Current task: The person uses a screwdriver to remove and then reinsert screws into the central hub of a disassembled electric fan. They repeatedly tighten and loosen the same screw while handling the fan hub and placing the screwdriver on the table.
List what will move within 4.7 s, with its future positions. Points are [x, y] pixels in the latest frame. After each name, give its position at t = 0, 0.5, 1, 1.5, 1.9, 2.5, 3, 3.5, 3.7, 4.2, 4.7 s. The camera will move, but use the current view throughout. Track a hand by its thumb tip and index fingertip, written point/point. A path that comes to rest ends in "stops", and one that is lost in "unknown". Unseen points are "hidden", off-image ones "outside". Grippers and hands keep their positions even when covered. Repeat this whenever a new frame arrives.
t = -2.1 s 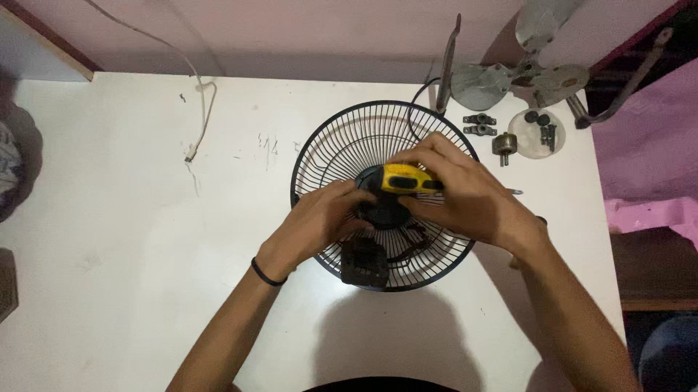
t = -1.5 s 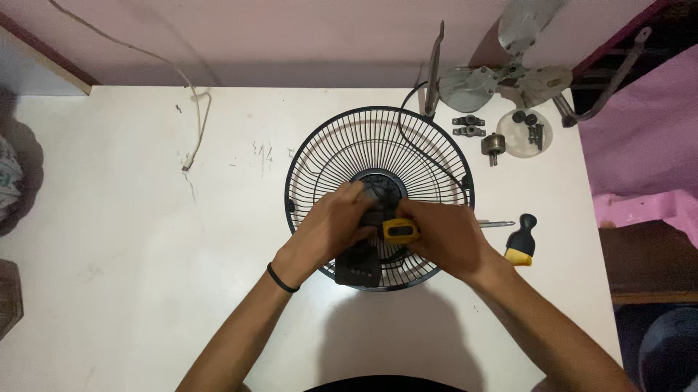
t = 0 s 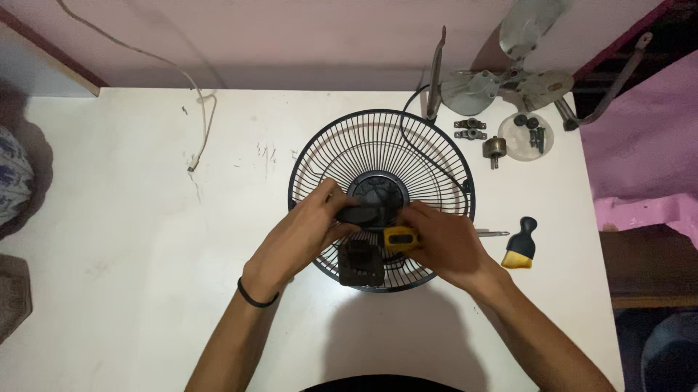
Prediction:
yellow and black screwdriver: [417, 237] [462, 215] [496, 257] [479, 260] [484, 269] stops
black plastic switch cover: [361, 215] [378, 216] [444, 235] [462, 235] [469, 228] [500, 213] [522, 197] [551, 186] [550, 179] [545, 177] [540, 178]
left hand: [355, 232]/[353, 202] [376, 234]/[376, 203] [435, 253]/[438, 220] [456, 252]/[458, 222] [472, 246]/[474, 213] [494, 229]/[497, 197] [513, 208]/[522, 183] [546, 197]/[567, 165] [550, 187]/[533, 157] [545, 185]/[546, 161] [530, 188]/[551, 168]
right hand: [407, 250]/[398, 217] [449, 229]/[454, 190] [495, 233]/[498, 225] [473, 241]/[480, 228] [469, 237]/[486, 220] [512, 231]/[519, 202] [535, 219]/[535, 199] [545, 216]/[552, 204] [542, 209]/[545, 204] [523, 211]/[524, 208] [542, 200]/[554, 180]

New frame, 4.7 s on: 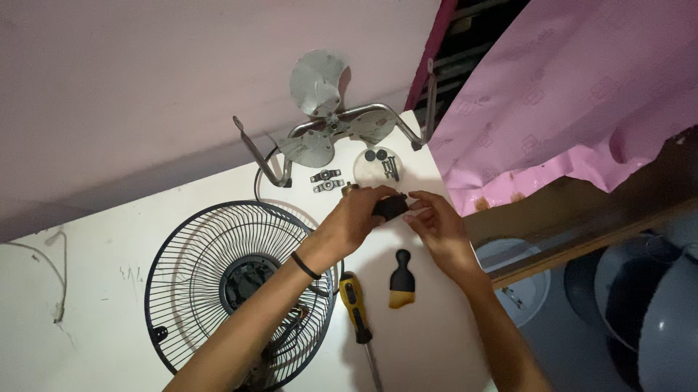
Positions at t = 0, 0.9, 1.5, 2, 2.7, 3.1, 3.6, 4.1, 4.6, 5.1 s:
yellow and black screwdriver: [359, 322] [359, 322] [359, 322] [359, 322] [359, 322] [359, 322] [361, 318] [362, 314] [364, 310] [371, 303]
black plastic switch cover: [390, 207] [391, 201] [393, 200] [390, 197] [392, 191] stops
black fan grille with hub and motor: [248, 289] [248, 289] [248, 289] [248, 289] [248, 289] [260, 293] [266, 277] [272, 280] [267, 284] [267, 293]
left hand: [384, 221]/[395, 196] [375, 202]/[384, 193] [370, 209]/[383, 191] [373, 210]/[381, 189] [308, 288]/[308, 266] [205, 341]/[204, 322] [189, 334]/[164, 308] [191, 338]/[182, 310] [195, 340]/[162, 320] [225, 325]/[217, 299]
right hand: [407, 220]/[414, 196] [405, 212]/[410, 192] [405, 209]/[411, 191] [404, 206]/[411, 189] [346, 263]/[348, 244] [340, 285]/[355, 251] [343, 290]/[360, 255] [345, 294]/[352, 257] [360, 286]/[369, 258] [367, 279]/[379, 243]

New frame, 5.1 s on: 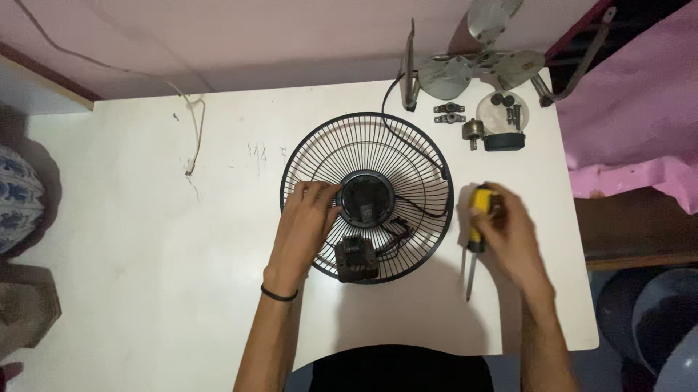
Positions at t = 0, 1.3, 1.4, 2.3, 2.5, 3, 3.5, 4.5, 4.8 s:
yellow and black screwdriver: [477, 232] [348, 144] [351, 145] [355, 146] [353, 149] [356, 155] [349, 160] [347, 159] [337, 166]
right hand: [473, 212]/[490, 185] [351, 145]/[358, 104] [353, 146]/[361, 106] [359, 151]/[366, 115] [355, 154]/[363, 116] [362, 158]/[372, 122] [353, 164]/[366, 126] [346, 165]/[361, 129] [332, 175]/[343, 141]

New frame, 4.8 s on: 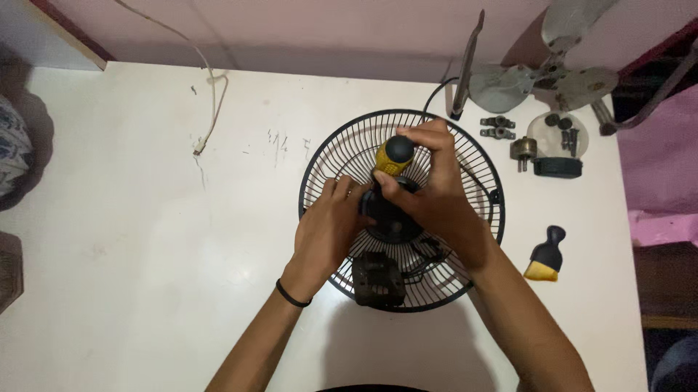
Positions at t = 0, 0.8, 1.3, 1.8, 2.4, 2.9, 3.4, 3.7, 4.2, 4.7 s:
right hand: [375, 173]/[400, 134] [376, 177]/[384, 130] [379, 176]/[392, 119] [376, 174]/[384, 133] [386, 167]/[400, 124] [379, 172]/[400, 133] [397, 171]/[417, 133] [378, 180]/[409, 133] [395, 171]/[406, 133] [400, 164]/[404, 133]

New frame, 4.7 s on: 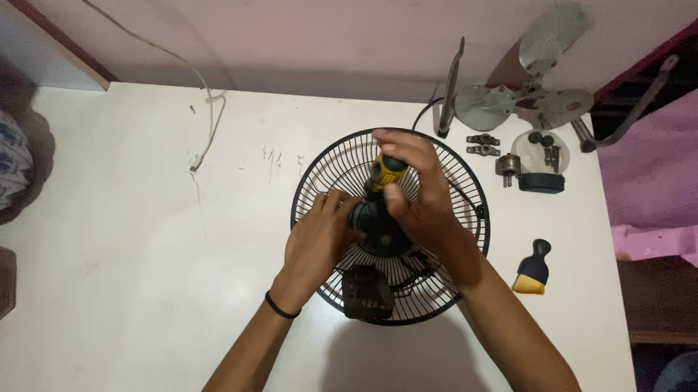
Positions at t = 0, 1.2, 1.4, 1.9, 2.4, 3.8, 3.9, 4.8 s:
right hand: [385, 182]/[386, 152] [396, 183]/[396, 155] [370, 182]/[399, 152] [376, 187]/[400, 154] [380, 189]/[399, 151] [399, 171]/[400, 138] [401, 178]/[402, 144] [401, 170]/[408, 139]

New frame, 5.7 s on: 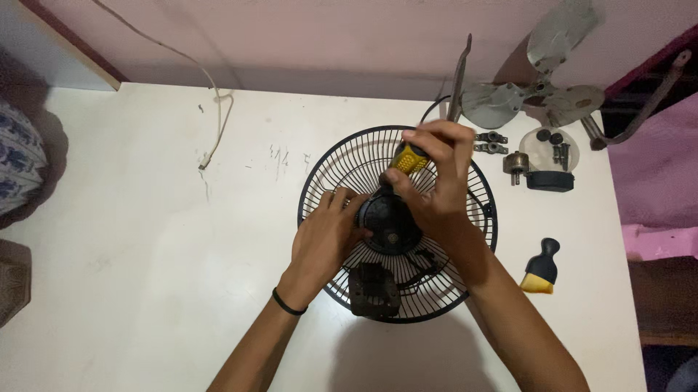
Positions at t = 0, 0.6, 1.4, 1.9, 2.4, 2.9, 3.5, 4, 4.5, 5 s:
yellow and black screwdriver: [402, 166] [405, 163] [404, 159] [410, 163] [414, 164] [419, 166] [427, 165] [426, 165] [430, 161] [438, 157]
left hand: [370, 236]/[366, 196] [368, 236]/[366, 196] [370, 236]/[366, 196] [369, 238]/[365, 198] [370, 237]/[367, 196] [370, 238]/[367, 196] [365, 219]/[366, 193] [366, 212]/[365, 206] [366, 212]/[360, 206] [360, 205]/[359, 204]
right hand: [390, 172]/[404, 140] [397, 168]/[418, 132] [415, 164]/[427, 122] [405, 165]/[425, 129] [404, 161]/[431, 128] [410, 162]/[440, 129] [424, 158]/[455, 122] [428, 158]/[458, 123] [434, 150]/[465, 120] [445, 141]/[474, 110]

